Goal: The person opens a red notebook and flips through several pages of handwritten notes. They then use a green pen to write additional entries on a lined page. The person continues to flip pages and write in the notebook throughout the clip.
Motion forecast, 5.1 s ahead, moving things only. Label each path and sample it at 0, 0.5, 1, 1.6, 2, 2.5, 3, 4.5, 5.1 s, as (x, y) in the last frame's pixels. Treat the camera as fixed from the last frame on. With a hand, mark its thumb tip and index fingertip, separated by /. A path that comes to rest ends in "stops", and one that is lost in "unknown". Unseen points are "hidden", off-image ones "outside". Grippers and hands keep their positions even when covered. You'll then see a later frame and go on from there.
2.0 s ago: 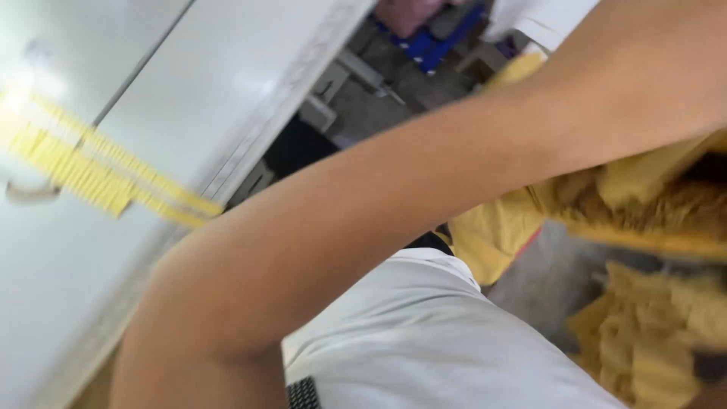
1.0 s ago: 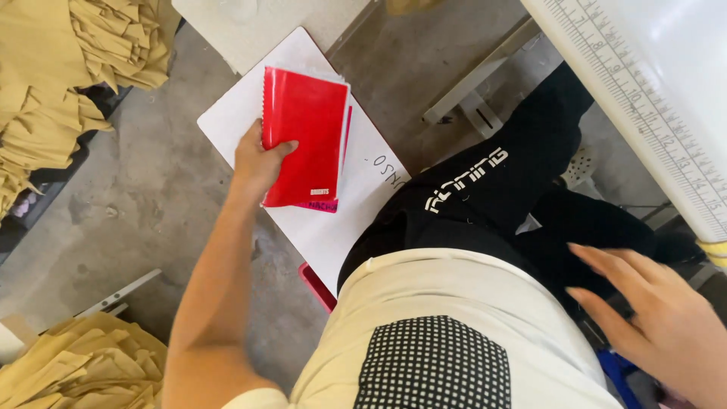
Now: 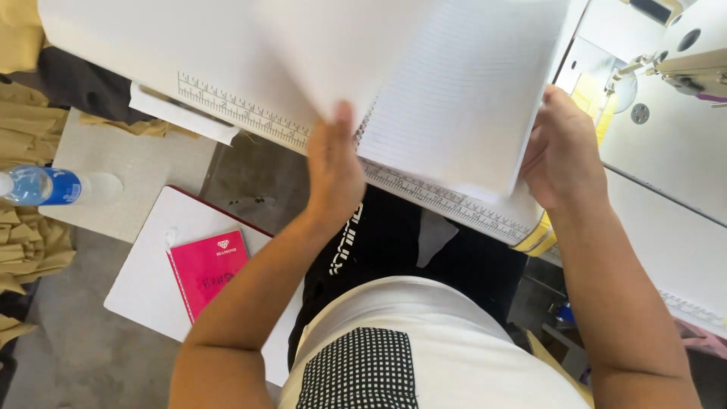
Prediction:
red spiral notebook: (426, 80) (484, 80) (448, 35) stops
pink notebook: (210, 273) (210, 273) (210, 273) (238, 264) (219, 163) (505, 111) (485, 91) (432, 71) (437, 65)
pair of yellow pencils: hidden hidden (462, 61) (453, 49) (693, 177) (691, 202) stops
green pen: hidden hidden (446, 54) (475, 30) (703, 169) (699, 199) stops
white paper slip: hidden hidden hidden hidden hidden hidden (487, 141) (625, 212) (546, 170)
left hand: (356, 115)/(359, 140) (410, 141)/(412, 134) (215, 243)/(170, 242) (228, 266)/(217, 257) (220, 186)/(179, 100) (503, 119)/(499, 27) (427, 145)/(423, 165) (370, 112)/(372, 124) (350, 84)/(356, 84)
right hand: (535, 111)/(516, 84) (546, 101)/(564, 53) (517, 104)/(544, 64) (491, 79)/(488, 47) (671, 195)/(714, 173) (568, 183)/(610, 122) (592, 194)/(613, 151) (646, 224)/(674, 202) (573, 142)/(569, 123)

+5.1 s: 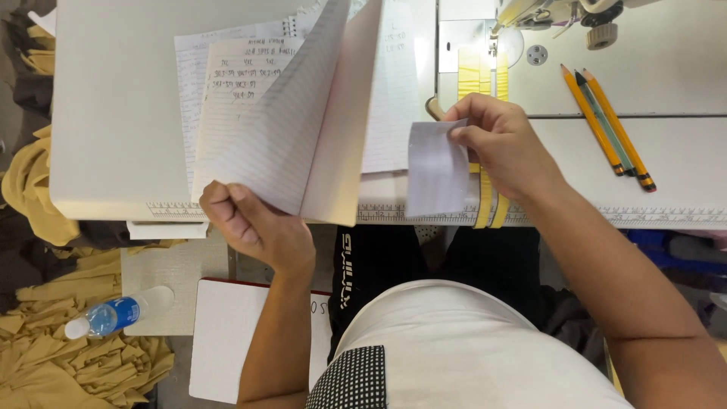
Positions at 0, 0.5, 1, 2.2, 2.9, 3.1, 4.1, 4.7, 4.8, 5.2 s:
red spiral notebook: (290, 68) (290, 68) (319, 86) (283, 36) stops
pink notebook: (309, 131) (276, 106) (245, 92) (327, 128) (323, 127) (327, 129) (318, 130) (318, 134) (304, 125) (314, 123)
white paper slip: (437, 168) (369, 136) (375, 81) hidden hidden hidden hidden hidden hidden hidden
left hand: (228, 191)/(237, 187) (209, 169)/(211, 164) (212, 174)/(206, 175) (308, 185)/(224, 164) (307, 187)/(228, 165) (347, 199)/(292, 164) (430, 214)/(440, 196) (236, 209)/(210, 190) (338, 206)/(327, 181) (290, 174)/(295, 143)
right hand: (452, 132)/(440, 119) (387, 99)/(388, 92) (362, 30)/(349, 24) (411, 117)/(436, 49) (403, 122)/(430, 58) (409, 125)/(417, 70) (427, 108)/(421, 105) (414, 106)/(412, 66) (399, 109)/(405, 48) (354, 152)/(348, 112)

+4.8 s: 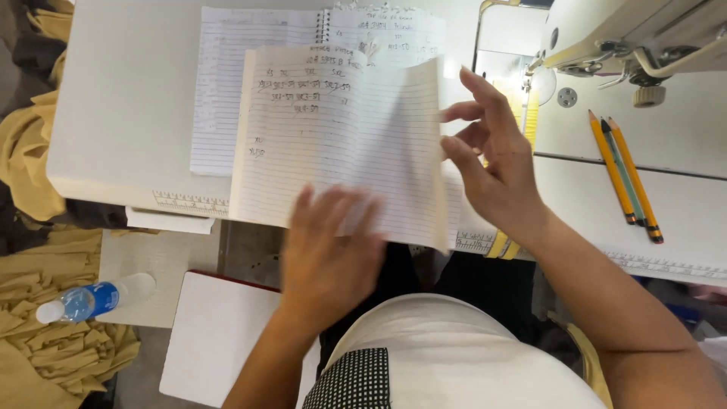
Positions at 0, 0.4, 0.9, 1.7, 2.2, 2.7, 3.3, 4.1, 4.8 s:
pink notebook: (346, 142) (351, 139) (353, 142) (352, 141) (357, 145) (348, 141) (361, 149) (344, 151) (349, 153)
left hand: (368, 226)/(362, 200) (322, 187)/(331, 157) (401, 210)/(378, 177) (402, 199)/(398, 157) (404, 239)/(406, 198) (417, 208)/(398, 177) (355, 193)/(370, 168) (383, 235)/(346, 192) (395, 230)/(367, 190)
right hand: (443, 139)/(460, 81) (386, 172)/(385, 131) (390, 164)/(384, 120) (416, 140)/(401, 111) (426, 127)/(418, 98) (436, 129)/(428, 96) (397, 160)/(385, 121) (375, 170)/(370, 131) (377, 174)/(365, 135)

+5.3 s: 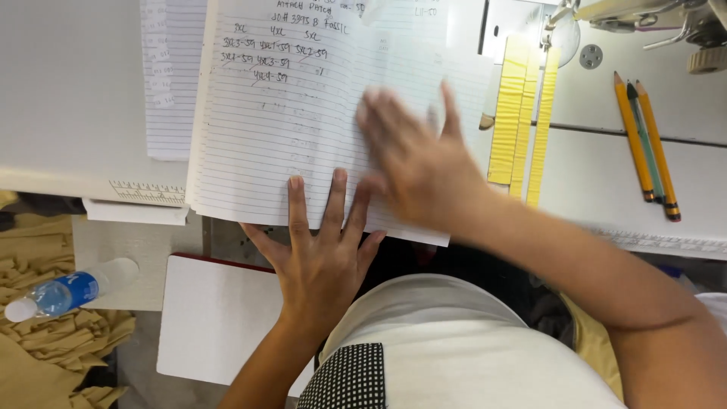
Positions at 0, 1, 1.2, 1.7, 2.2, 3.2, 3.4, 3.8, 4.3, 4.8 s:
pink notebook: (341, 119) (342, 110) (347, 112) (346, 127) (343, 124) (371, 175) (372, 174) (357, 181) stops
green pen: (645, 142) (645, 142) (645, 142) (645, 142) (645, 142) (645, 142) (645, 142) (645, 142) (649, 121) (667, 152)
left hand: (385, 225)/(366, 184) (318, 175)/(314, 141) (322, 174)/(316, 140) (360, 184)/(352, 144) (316, 165)/(330, 127) (394, 192)/(373, 154) (433, 195)/(439, 143) (463, 226)/(471, 152) (473, 236)/(477, 153) (459, 233)/(464, 154)
right hand: (362, 178)/(356, 116) (347, 210)/(325, 143) (347, 215)/(341, 139) (379, 138)/(381, 83) (408, 48)/(394, 12) (456, 92)/(456, 96) (527, 74)/(500, 71) (693, 116)/(692, 104) (646, 139)/(667, 120) (632, 158)/(640, 146)

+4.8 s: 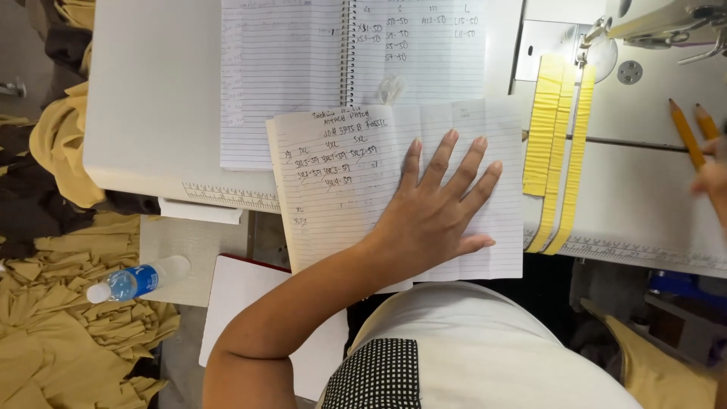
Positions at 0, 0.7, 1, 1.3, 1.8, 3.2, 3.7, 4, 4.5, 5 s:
red spiral notebook: (346, 68) (346, 68) (346, 93) (331, 99) (332, 108) stops
pink notebook: (398, 191) (428, 192) (439, 200) (422, 198) (395, 200) (390, 203) stops
green pen: (718, 170) (585, 308) (599, 308) (589, 288) (597, 222) (501, 123) (493, 128) (496, 126) (500, 122) (503, 126)
left hand: (492, 242)/(498, 166) (457, 177)/(451, 96) (423, 189)/(383, 98) (413, 151)/(369, 134) (467, 215)/(473, 154) (462, 219)/(463, 156) (459, 214)/(458, 162) stops
right hand: (680, 177)/(688, 164) (575, 261)/(557, 240) (586, 270)/(569, 247) (566, 250)/(550, 232) (598, 243)/(572, 185) (429, 121)/(438, 121) (425, 123)/(432, 123) (426, 124)/(432, 124) (428, 117)/(437, 118) (434, 119)/(439, 122)

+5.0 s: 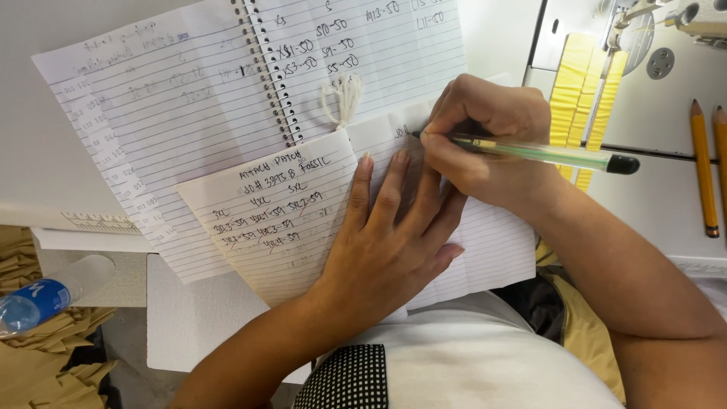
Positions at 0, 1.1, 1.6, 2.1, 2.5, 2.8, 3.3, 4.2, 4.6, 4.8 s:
green pen: (525, 150) (517, 160) (527, 153) (531, 154) (542, 152) (551, 145) (553, 133) (543, 147) stops
right hand: (430, 131)/(440, 140) (431, 138)/(443, 141) (435, 133)/(448, 138) (440, 128)/(455, 138) (449, 128)/(460, 137) (451, 122)/(468, 129) (452, 110)/(469, 113) (444, 127)/(461, 130) stops

